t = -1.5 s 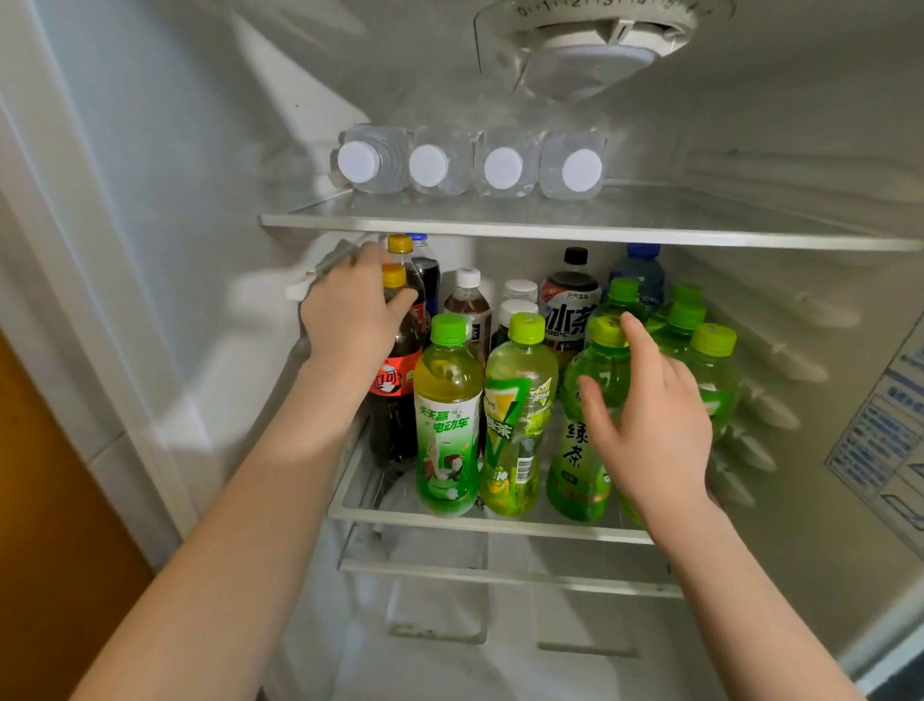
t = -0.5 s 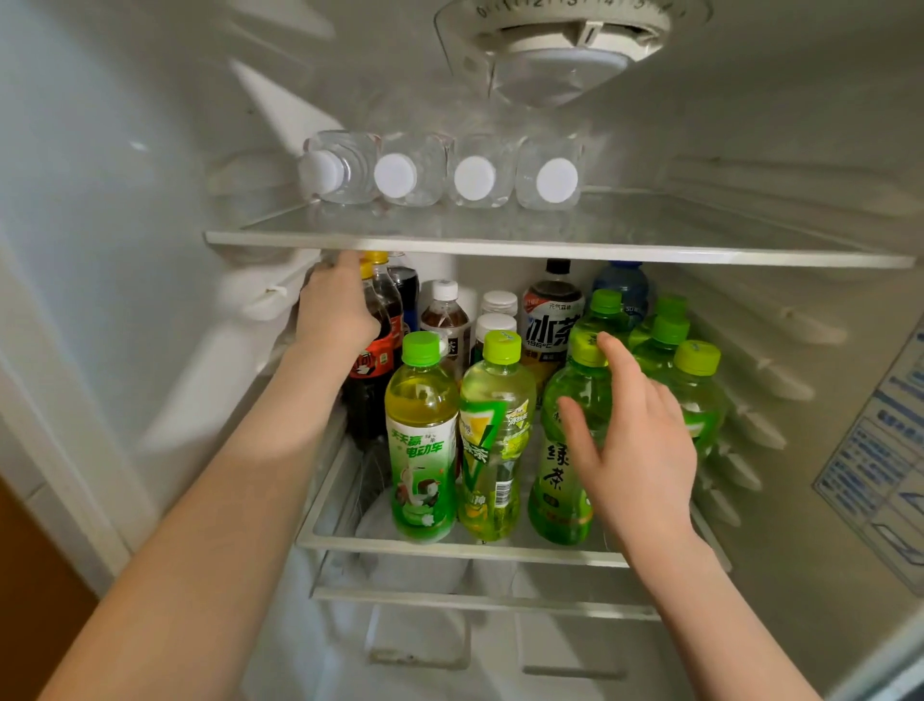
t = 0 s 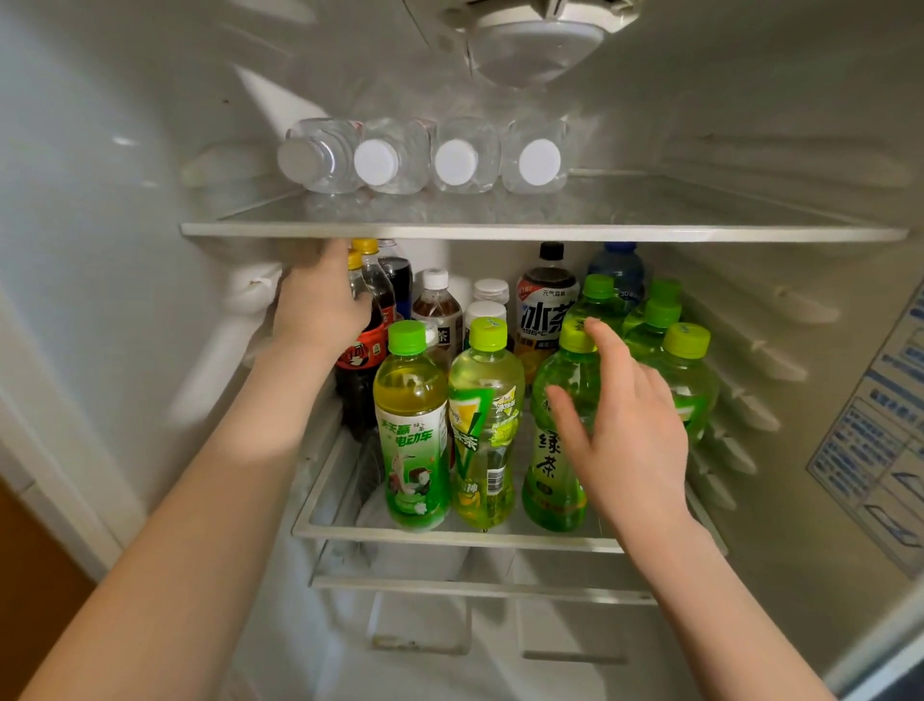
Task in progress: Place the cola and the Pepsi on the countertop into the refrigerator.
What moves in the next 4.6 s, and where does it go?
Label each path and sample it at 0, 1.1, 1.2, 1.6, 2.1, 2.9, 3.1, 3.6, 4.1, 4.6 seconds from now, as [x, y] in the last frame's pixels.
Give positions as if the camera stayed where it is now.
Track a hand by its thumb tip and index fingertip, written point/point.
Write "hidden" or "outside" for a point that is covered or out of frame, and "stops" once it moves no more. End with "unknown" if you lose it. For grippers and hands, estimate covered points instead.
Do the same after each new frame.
cola bottle with yellow cap and red label: [362, 348] [351, 321] stops
oolong tea bottle with white cap and white label: [439, 330] [440, 325] [439, 326] [439, 329] [499, 325] [480, 300] stops
wide green tea bottle with green cap and cartoon label: [413, 428] [413, 428] [413, 428] [413, 428] [413, 428] [413, 428] [414, 429] [369, 434] [359, 431] [345, 429]
tea bottle with gold and red label: hidden [425, 344] [425, 344] [425, 344] [425, 344] [425, 344] [425, 344] [425, 344] [423, 403] [414, 446]
left hand: [359, 290]/[345, 241] [467, 278]/[468, 263] [462, 288]/[464, 273] [449, 293]/[459, 293] [500, 296]/[507, 291] [456, 281]/[456, 268] [447, 358]/[457, 325] [379, 355]/[386, 331] [370, 331]/[359, 305] [351, 334]/[344, 295]
right hand: [549, 386]/[591, 324] [603, 354]/[618, 309] [621, 342]/[632, 302] [645, 344]/[651, 320] [645, 344]/[652, 321] [649, 343]/[654, 312] [643, 344]/[658, 306] [507, 287]/[505, 263] [405, 351]/[417, 330] [395, 400]/[389, 372]

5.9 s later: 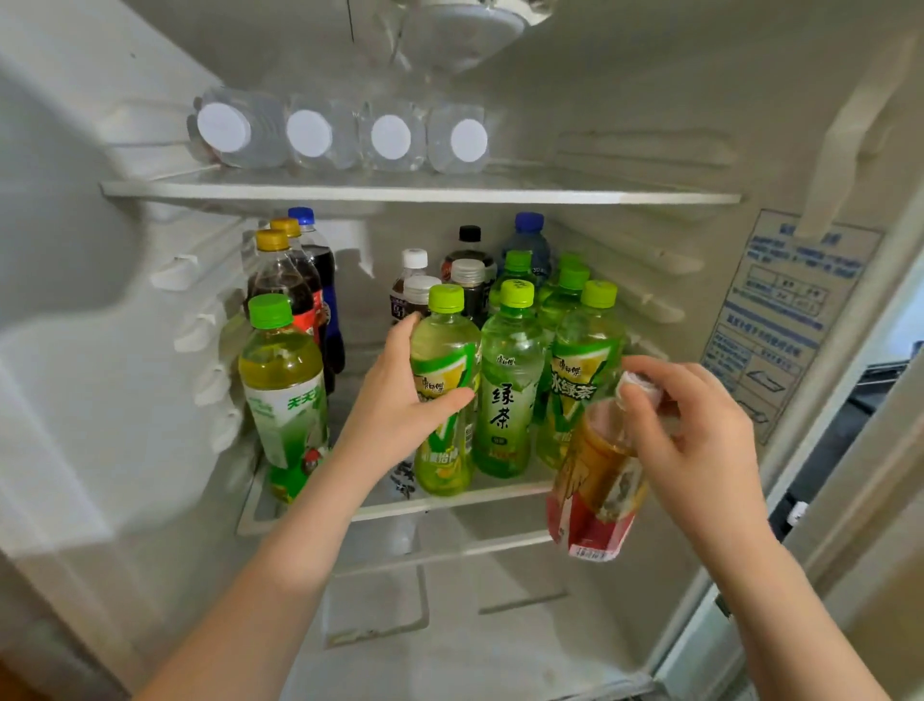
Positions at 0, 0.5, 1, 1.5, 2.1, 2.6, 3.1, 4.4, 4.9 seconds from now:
tea bottle with gold and red label: [602, 474] [633, 427] [629, 418] [610, 411] [597, 407] [592, 411] [592, 408] [605, 412] [589, 401]
iced green tea bottle with yellow-green label: [445, 390] [384, 387] [383, 377] [373, 348] [375, 314] [372, 304] [373, 298] [444, 256] [444, 256]
iced green tea bottle with yellow-green label: [580, 377] [580, 377] [580, 377] [580, 377] [580, 377] [580, 377] [580, 377] [583, 394] [448, 389]
left hand: [475, 390]/[426, 306] [417, 378]/[364, 311] [405, 345]/[395, 285] [377, 331]/[376, 279] [361, 283]/[378, 246] [357, 262]/[367, 241] [365, 246]/[356, 241] [593, 411]/[608, 323] [465, 368]/[471, 272]
right hand: [624, 387]/[617, 362] [652, 334]/[652, 306] [649, 333]/[653, 316] [635, 334]/[633, 329] [616, 321]/[612, 318] [618, 323]/[615, 317] [619, 320]/[615, 317] [619, 326]/[612, 317] [610, 328]/[606, 316]

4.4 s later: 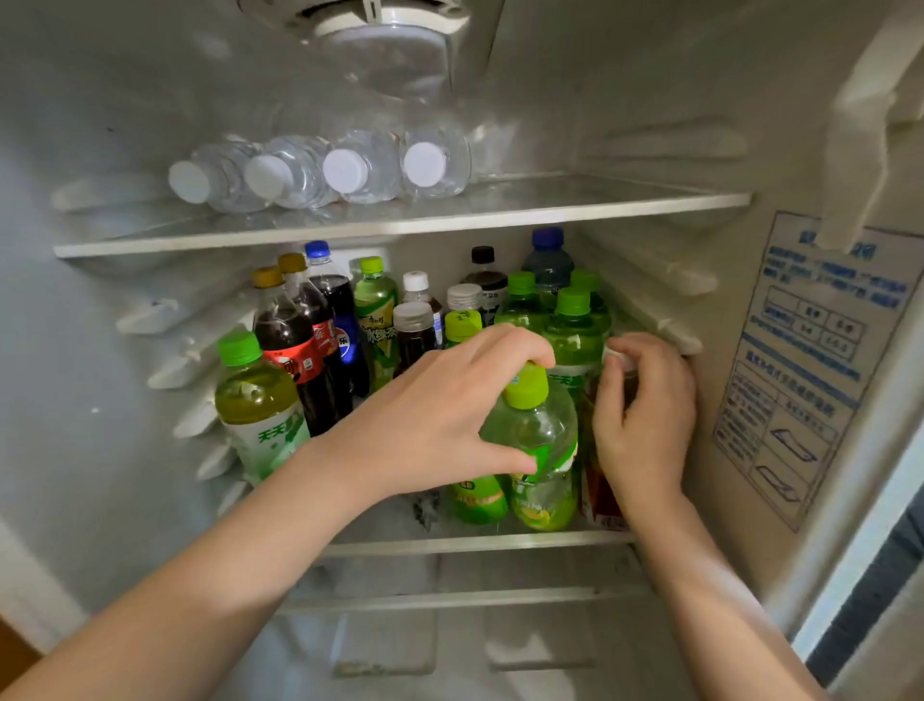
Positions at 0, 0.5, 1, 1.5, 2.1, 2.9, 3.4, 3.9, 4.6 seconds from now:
tea bottle with gold and red label: [599, 463] [574, 450] [545, 447] [539, 446] stops
iced green tea bottle with yellow-green label: [536, 448] [347, 441] [354, 382] [364, 359] [361, 355] [328, 292] stops
dark square tea bottle with grey cap: [414, 340] [414, 340] [414, 340] [414, 340] [414, 340] [400, 382] [377, 387] [362, 389] [343, 389]
left hand: [548, 470]/[562, 364] [355, 423]/[383, 311] [372, 353]/[366, 293] [378, 326]/[365, 277] [373, 324]/[358, 273] [433, 338]/[431, 308] [373, 343]/[403, 314] [355, 344]/[388, 313] [322, 330]/[358, 302]
right hand: [617, 359]/[611, 348] [602, 363]/[597, 348] [564, 359]/[559, 352] stops

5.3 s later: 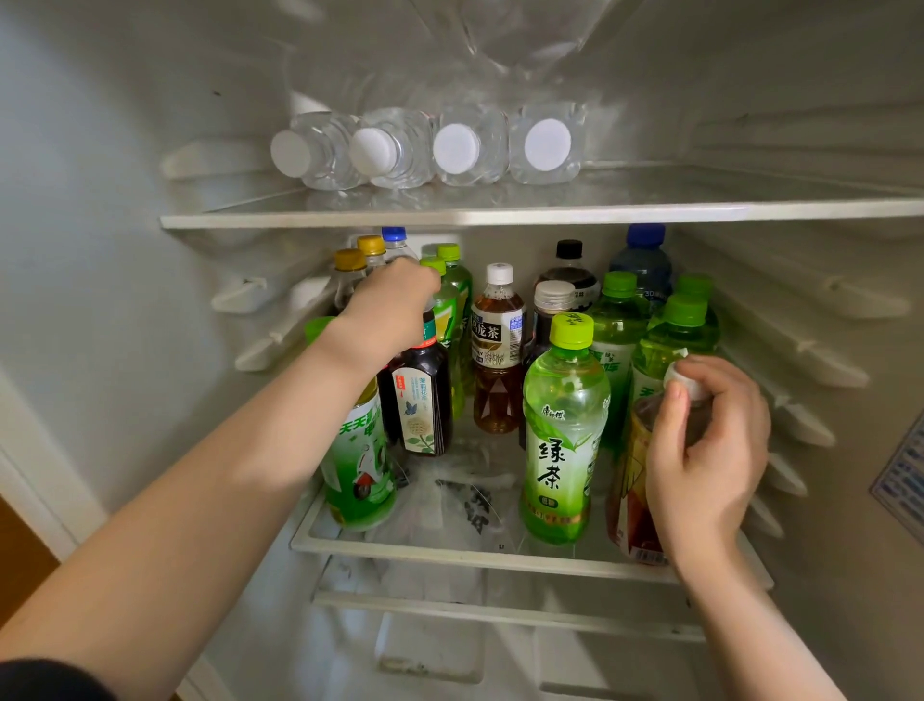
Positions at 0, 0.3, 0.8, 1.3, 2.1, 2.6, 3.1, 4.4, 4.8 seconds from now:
wide green tea bottle with green cap and cartoon label: [355, 442] [355, 442] [355, 442] [355, 442] [355, 442] [355, 442] [355, 442] [326, 433] [334, 423]
dark square tea bottle with grey cap: [420, 379] [422, 379] [423, 300] stops
dark square tea bottle with grey cap: [546, 318] [546, 318] [546, 318] [539, 324] [444, 412] [427, 424] [414, 417] [411, 410] [411, 406]
left hand: [407, 324]/[426, 287] [414, 328]/[434, 270] [534, 283]/[536, 257] [538, 320]/[555, 292] [463, 329]/[437, 310] [433, 364]/[446, 326] [451, 338]/[408, 280] [356, 450]/[315, 419] [360, 450]/[328, 415]
right hand: [690, 386]/[682, 372] [690, 386]/[681, 371] [690, 385]/[679, 370] [690, 385]/[678, 371] [688, 386]/[680, 371] [690, 386]/[681, 372] [677, 393]/[687, 364] [400, 441]/[444, 375] [393, 441]/[443, 370]

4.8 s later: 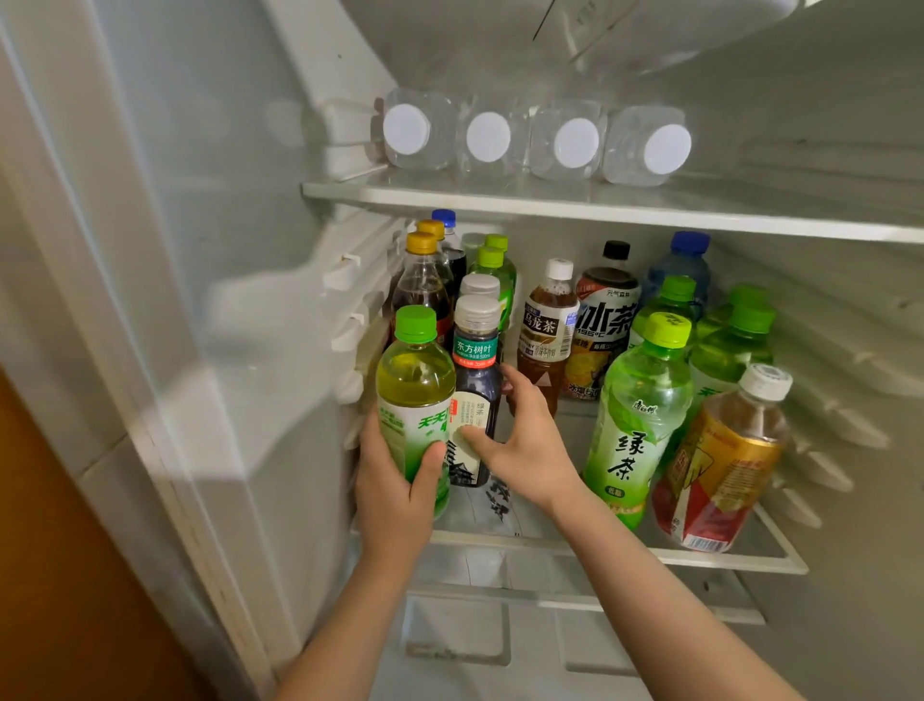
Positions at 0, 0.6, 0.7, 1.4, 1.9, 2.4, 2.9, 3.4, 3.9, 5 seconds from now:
oolong tea bottle with white cap and white label: [546, 341] [546, 341] [546, 341] [546, 341] [546, 341] [546, 341] [546, 341] [546, 341] [551, 349] [570, 435]
wide green tea bottle with green cap and cartoon label: [416, 409] [445, 418] [445, 415] [434, 414] [416, 414] [436, 416] [437, 417] [441, 405] stops
green tea bottle with lime cap and Chinese calligraphy: [637, 425] [637, 425] [637, 425] [637, 425] [637, 425] [637, 425] [634, 425] [637, 427] [667, 439] [598, 389]
dark square tea bottle with grey cap: [472, 395] [495, 394] [497, 393] [491, 395] [488, 395] [525, 423] stops
left hand: [440, 437]/[390, 401] [476, 438]/[477, 393] [478, 438]/[481, 392] [466, 431]/[447, 396] [456, 425]/[418, 381] [472, 442]/[434, 406] [476, 449]/[429, 405] [552, 331]/[549, 302] [569, 286]/[567, 247] [583, 352]/[588, 301]
right hand: [455, 429]/[500, 361] [479, 441]/[488, 376] [478, 440]/[491, 373] [475, 438]/[497, 366] [478, 436]/[501, 375] [684, 427]/[685, 397] [680, 332]/[674, 287] [648, 348]/[646, 306] [693, 366]/[688, 313] [588, 314]/[595, 294]

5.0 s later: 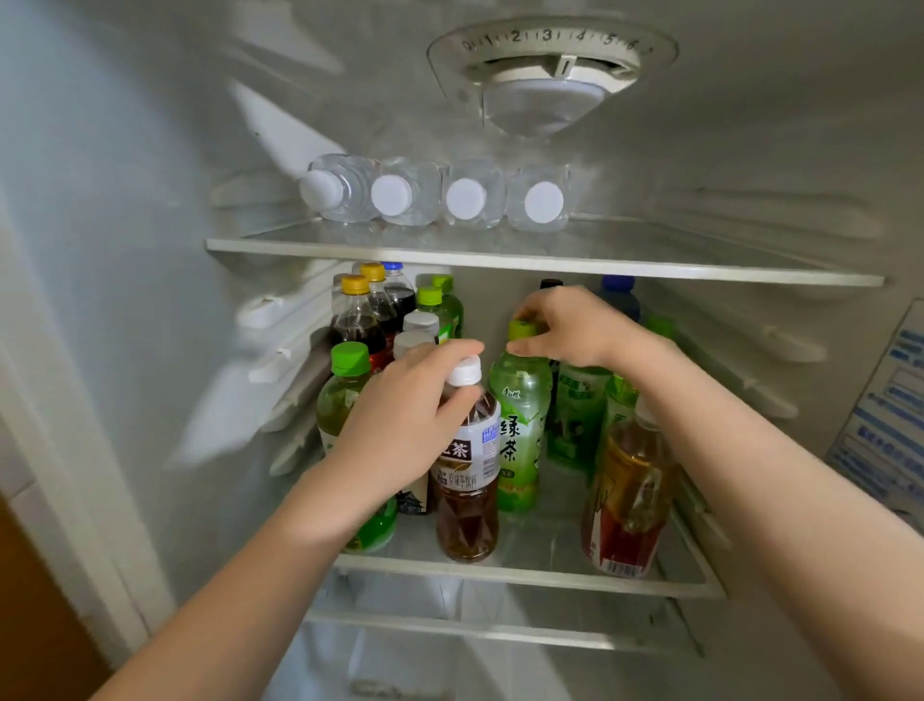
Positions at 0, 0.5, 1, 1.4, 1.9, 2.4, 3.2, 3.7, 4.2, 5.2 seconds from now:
oolong tea bottle with white cap and white label: [468, 458] [468, 454] [477, 453] [479, 454] [481, 454] [488, 454] [570, 438] [575, 436] [566, 441] [610, 462]
wide green tea bottle with green cap and cartoon label: [346, 419] [346, 419] [346, 419] [346, 419] [346, 419] [346, 419] [346, 419] [346, 419] [368, 449] [506, 414]
tea bottle with gold and red label: [632, 489] [632, 489] [632, 489] [632, 489] [632, 489] [638, 482] [705, 480] [719, 470] stops
green tea bottle with lime cap and Chinese calligraphy: [518, 416] [496, 359] [492, 335] [492, 337] [521, 340] stops
left hand: [475, 380]/[483, 334] [488, 397]/[488, 340] [501, 399]/[500, 341] [503, 401]/[502, 345] [487, 454]/[505, 344] [497, 449]/[515, 345] [573, 426]/[589, 333] [489, 346]/[483, 317] [366, 388]/[393, 346] [533, 337]/[508, 311]
right hand: [502, 346]/[514, 328] [481, 308]/[490, 294] [483, 294]/[487, 293] [484, 299]/[492, 283] [608, 326]/[601, 300] [626, 427]/[655, 383] [685, 419]/[702, 380] [658, 424]/[711, 375] [548, 389]/[579, 336] [617, 392]/[621, 347]

